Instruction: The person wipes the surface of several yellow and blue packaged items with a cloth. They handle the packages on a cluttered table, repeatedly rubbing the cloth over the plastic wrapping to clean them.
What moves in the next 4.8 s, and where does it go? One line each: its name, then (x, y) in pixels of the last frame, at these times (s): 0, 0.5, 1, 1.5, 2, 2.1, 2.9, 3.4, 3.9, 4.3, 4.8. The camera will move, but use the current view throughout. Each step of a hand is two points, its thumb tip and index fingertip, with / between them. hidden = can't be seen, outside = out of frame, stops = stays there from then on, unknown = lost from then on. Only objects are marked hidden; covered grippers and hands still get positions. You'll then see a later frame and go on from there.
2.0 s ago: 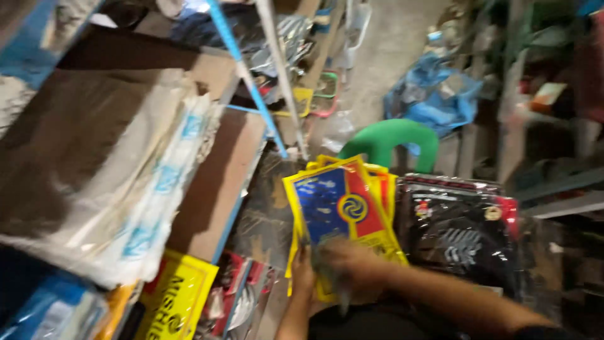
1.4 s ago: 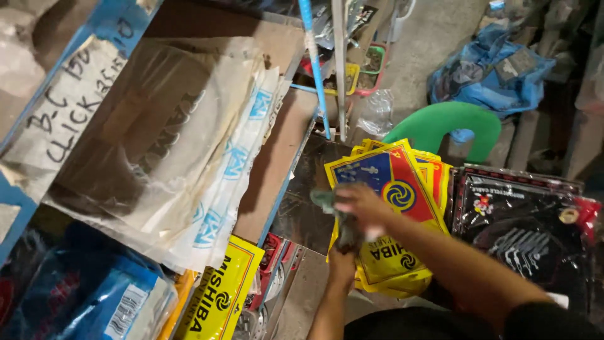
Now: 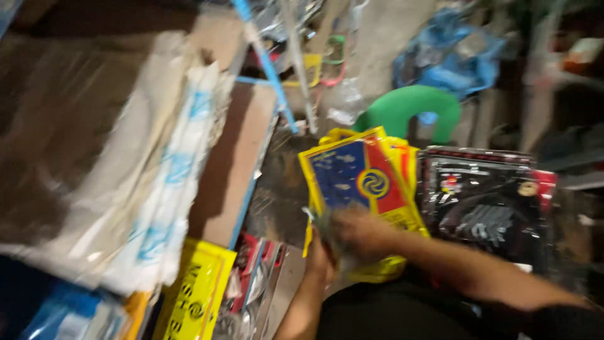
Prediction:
grey-blue cleaning cloth: (330, 238) (331, 201) (343, 208) (376, 227) (363, 169) (364, 161) (390, 223) (361, 244) (339, 210) (353, 182) (343, 203)
yellow and blue Mishiba package: (361, 198) (367, 208) (366, 206) (362, 203) (367, 203) (369, 205) (358, 199) (362, 200) (368, 225) (364, 232) (363, 226)
left hand: (313, 229)/(330, 223) (308, 230)/(329, 227) (338, 245)/(334, 229) (334, 241)/(330, 226) (336, 242)/(331, 225) (337, 239)/(330, 224) (332, 235)/(324, 221) (333, 235)/(324, 224) (340, 254)/(333, 245) (329, 264)/(329, 246) (333, 252)/(329, 235)
right hand: (350, 245)/(335, 230) (343, 215)/(325, 187) (351, 214)/(345, 200) (375, 243)/(361, 216) (369, 169)/(360, 150) (372, 158)/(365, 140) (388, 227)/(380, 206) (374, 254)/(358, 238) (343, 223)/(333, 201) (354, 183)/(356, 170) (334, 226)/(326, 202)

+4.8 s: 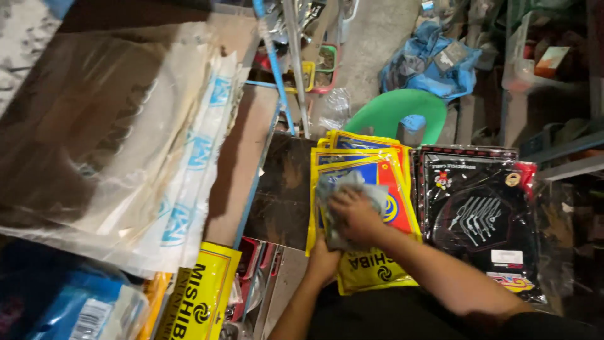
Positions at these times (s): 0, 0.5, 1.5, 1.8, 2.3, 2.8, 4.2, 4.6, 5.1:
grey-blue cleaning cloth: (347, 200) (365, 218) (375, 200) (370, 220) (357, 246) (359, 227) (363, 202) (367, 195) (365, 194)
yellow and blue Mishiba package: (366, 223) (370, 215) (365, 215) (365, 214) (367, 216) (368, 211) (369, 205) (369, 202) (371, 200)
left hand: (337, 249)/(332, 233) (343, 237)/(332, 230) (339, 234)/(330, 236) (338, 235)/(328, 236) (333, 238)/(328, 236) (343, 232)/(324, 226) (356, 205)/(355, 185) (372, 206)/(369, 190) (374, 206)/(361, 184)
right hand: (338, 222)/(330, 199) (377, 223)/(370, 205) (378, 220)/(377, 197) (382, 240)/(377, 219) (372, 253)/(356, 247) (379, 238)/(360, 221) (395, 241)/(391, 211) stops

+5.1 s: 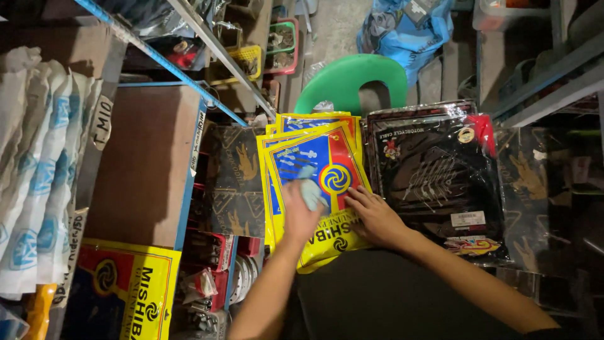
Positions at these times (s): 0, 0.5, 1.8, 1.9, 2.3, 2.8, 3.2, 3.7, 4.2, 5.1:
grey-blue cleaning cloth: (310, 192) (333, 209) (295, 161) (296, 171) (318, 231) (300, 171) (324, 199) (322, 188) (324, 179) (333, 226)
left hand: (320, 202)/(305, 182) (336, 227)/(323, 195) (298, 174)/(290, 153) (300, 187)/(293, 166) (311, 250)/(313, 224) (298, 184)/(294, 164) (320, 218)/(321, 193) (322, 199)/(320, 182) (325, 191)/(323, 175) (334, 231)/(337, 206)
right hand: (353, 226)/(344, 197) (354, 227)/(344, 198) (353, 226)/(343, 198) (353, 226)/(344, 198) (351, 226)/(347, 197) (349, 226)/(343, 197) (352, 225)/(345, 198) (352, 226)/(345, 198) (349, 228)/(347, 201) (346, 226)/(335, 208)

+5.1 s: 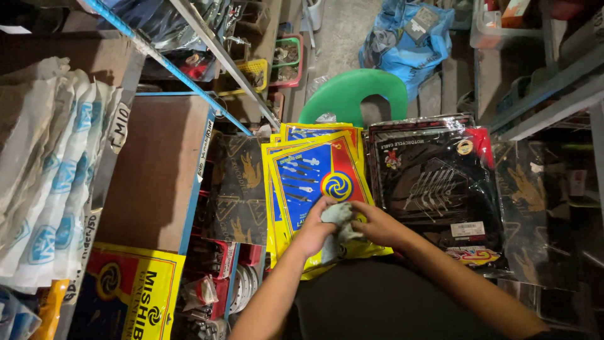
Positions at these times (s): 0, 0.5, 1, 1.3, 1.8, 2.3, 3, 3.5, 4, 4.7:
grey-blue cleaning cloth: (338, 225) (333, 213) (347, 206) (342, 196) (340, 208) (345, 214) (338, 192) (294, 172) (345, 166) (321, 148)
left hand: (338, 230)/(342, 205) (330, 221)/(327, 195) (340, 229)/(346, 195) (344, 208)/(329, 197) (350, 211)/(343, 206) (341, 229)/(347, 214) (338, 214)/(341, 189) (290, 183)/(295, 168) (351, 183)/(346, 163) (322, 161)/(318, 144)
right hand: (350, 226)/(340, 207) (342, 217)/(341, 204) (349, 204)/(353, 199) (351, 204)/(357, 194) (348, 220)/(351, 210) (344, 218)/(345, 208) (352, 213)/(350, 208) stops

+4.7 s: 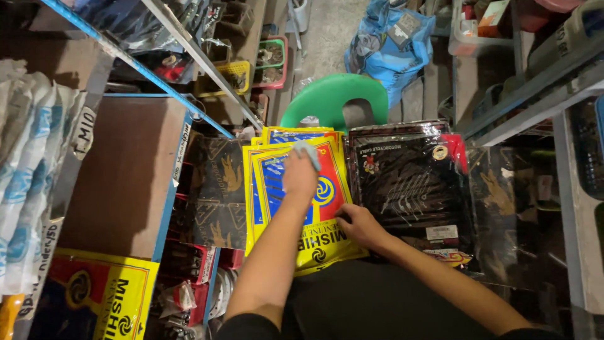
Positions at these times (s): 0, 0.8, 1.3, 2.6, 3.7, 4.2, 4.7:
grey-blue cleaning cloth: (306, 156) (282, 157) (302, 207) (301, 248) (291, 183) (313, 208) (288, 175)
left hand: (307, 169)/(303, 152) (282, 171)/(277, 153) (300, 220)/(301, 203) (301, 267)/(301, 243) (296, 198)/(294, 180) (310, 224)/(310, 205) (291, 188)/(289, 172)

